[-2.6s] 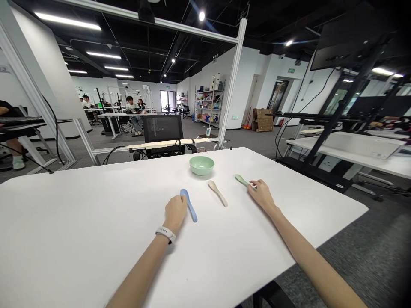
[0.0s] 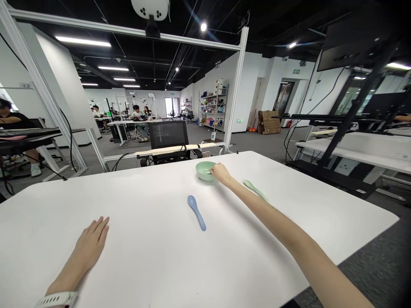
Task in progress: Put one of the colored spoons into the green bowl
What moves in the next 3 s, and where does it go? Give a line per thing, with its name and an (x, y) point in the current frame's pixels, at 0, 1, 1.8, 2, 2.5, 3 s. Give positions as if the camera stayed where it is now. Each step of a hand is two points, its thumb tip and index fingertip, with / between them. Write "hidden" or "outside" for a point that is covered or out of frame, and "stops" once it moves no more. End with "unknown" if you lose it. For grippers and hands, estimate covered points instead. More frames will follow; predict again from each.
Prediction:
beige spoon: (210, 172) (212, 174) (210, 170) (227, 160) (255, 186) (229, 196)
green spoon: (254, 189) (254, 189) (254, 189) (254, 189) (254, 189) (228, 199)
right hand: (212, 169)/(211, 174) (236, 193)/(232, 189) (213, 168)/(211, 167) (227, 162)/(226, 164) (255, 193)/(258, 196) (228, 202)/(239, 205)

